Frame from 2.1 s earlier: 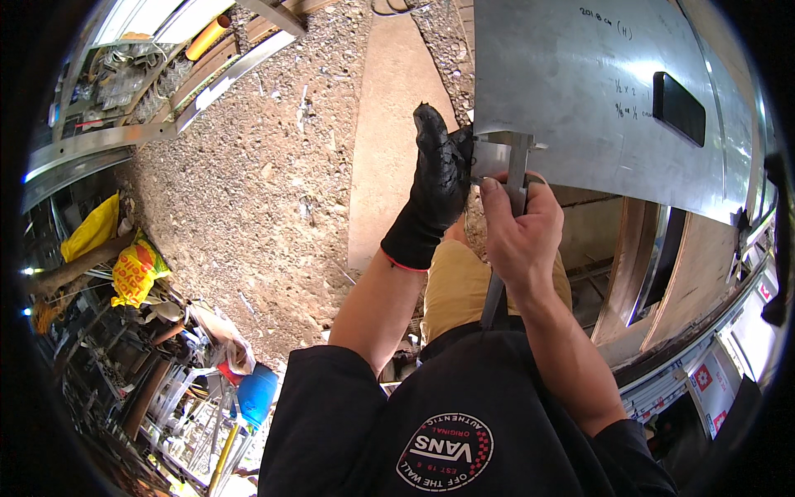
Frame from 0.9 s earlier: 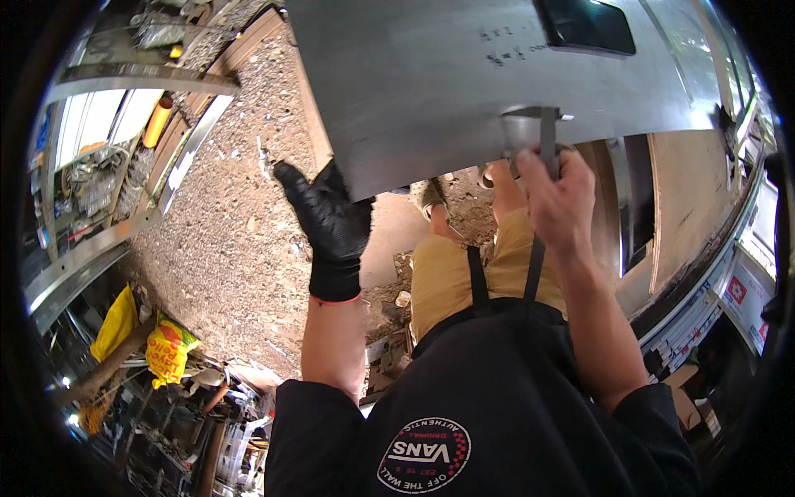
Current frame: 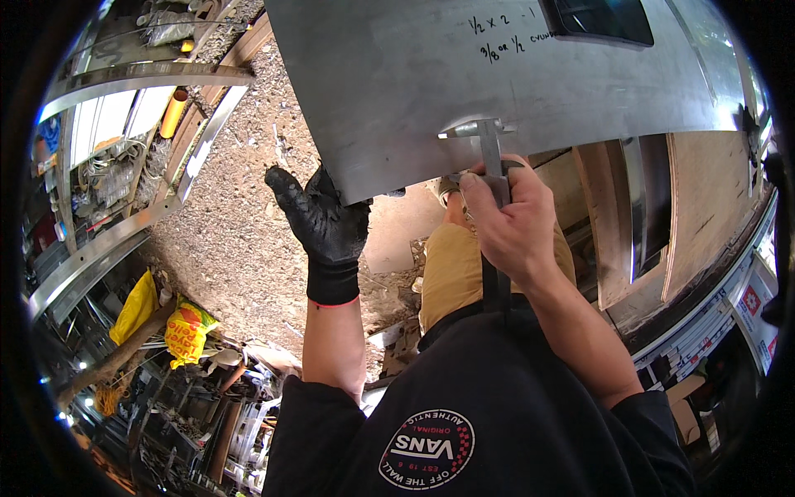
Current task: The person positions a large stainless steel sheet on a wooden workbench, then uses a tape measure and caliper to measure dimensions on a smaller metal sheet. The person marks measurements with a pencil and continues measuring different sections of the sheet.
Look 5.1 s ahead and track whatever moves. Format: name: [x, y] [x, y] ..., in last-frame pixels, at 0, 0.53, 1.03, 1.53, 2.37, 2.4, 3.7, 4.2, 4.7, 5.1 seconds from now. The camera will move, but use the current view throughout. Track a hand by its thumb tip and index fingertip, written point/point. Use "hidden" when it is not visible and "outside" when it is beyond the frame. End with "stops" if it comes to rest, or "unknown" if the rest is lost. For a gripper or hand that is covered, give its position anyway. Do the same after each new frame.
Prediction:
steel vernier caliper: [497, 193] [538, 182] [603, 170] [657, 165] [674, 174] [672, 173] [675, 158] [691, 218] [654, 328] [643, 316]
left hand: [258, 176]/[342, 131] [258, 178]/[342, 132] [247, 180]/[329, 133] [241, 185]/[314, 136] [240, 189]/[312, 153] [239, 187]/[311, 154] [243, 171]/[315, 148] [254, 145]/[317, 130] [348, 126]/[352, 127] [485, 133]/[494, 141]
right hand: [466, 175]/[472, 179] [508, 164]/[512, 170] [581, 152]/[582, 156] [640, 146]/[637, 149] [661, 156]/[660, 168] [659, 155]/[659, 166] [663, 141]/[661, 148] [701, 177]/[695, 178] [680, 310]/[674, 308] [670, 292]/[662, 295]

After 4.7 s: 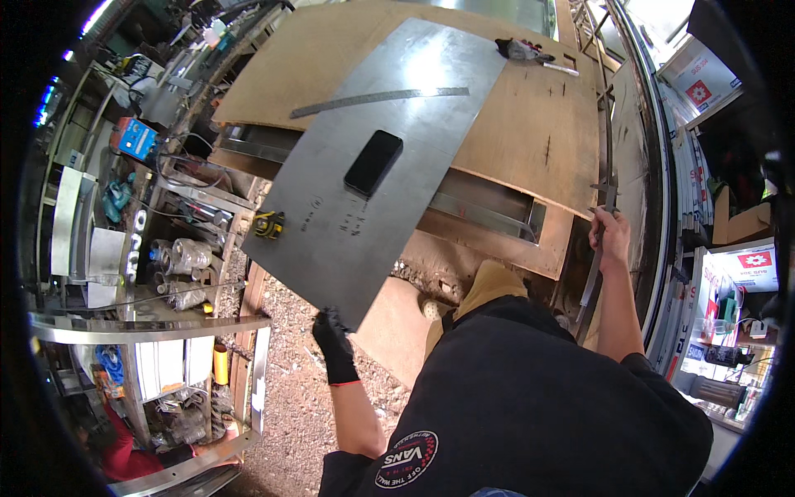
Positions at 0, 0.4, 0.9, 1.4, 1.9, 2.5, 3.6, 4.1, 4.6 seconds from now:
steel vernier caliper: [601, 239] [578, 246] [581, 346] [517, 396] [462, 428] hidden hidden [378, 464] hidden
left hand: [330, 309]/[333, 308] [388, 264]/[399, 263] [420, 221]/[431, 228] [346, 344]/[337, 349] [380, 321]/[371, 325] [325, 360]/[314, 355] [333, 356]/[324, 353] [377, 353]/[374, 347] [321, 304]/[319, 320]
right hand: [598, 206]/[596, 211] [569, 212]/[570, 220] [581, 320]/[583, 321] [457, 429]/[459, 429] [461, 427]/[467, 423] [354, 466]/[357, 465] [350, 460]/[355, 460] [371, 458]/[376, 457] [401, 421]/[405, 420]

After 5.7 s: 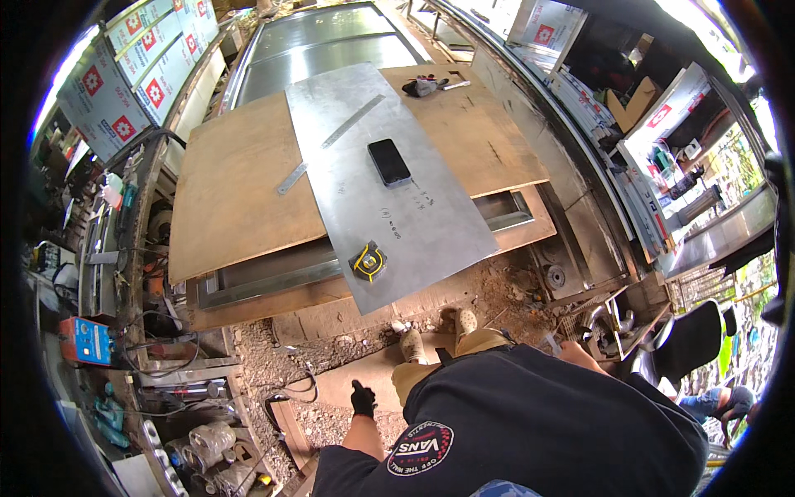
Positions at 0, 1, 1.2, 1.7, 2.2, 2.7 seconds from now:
steel vernier caliper: [554, 345] [523, 392] [525, 382] [529, 358] [524, 357] [521, 374]
left hand: [352, 376]/[370, 390] [359, 331]/[361, 347] [374, 328]/[373, 340] [354, 367]/[359, 378] [354, 361]/[359, 372] [356, 347]/[361, 359]
right hand: [555, 359]/[558, 351] [519, 397]/[520, 393] [523, 387]/[524, 381] [525, 365]/[526, 360] [521, 362]/[523, 363] [517, 379]/[517, 381]

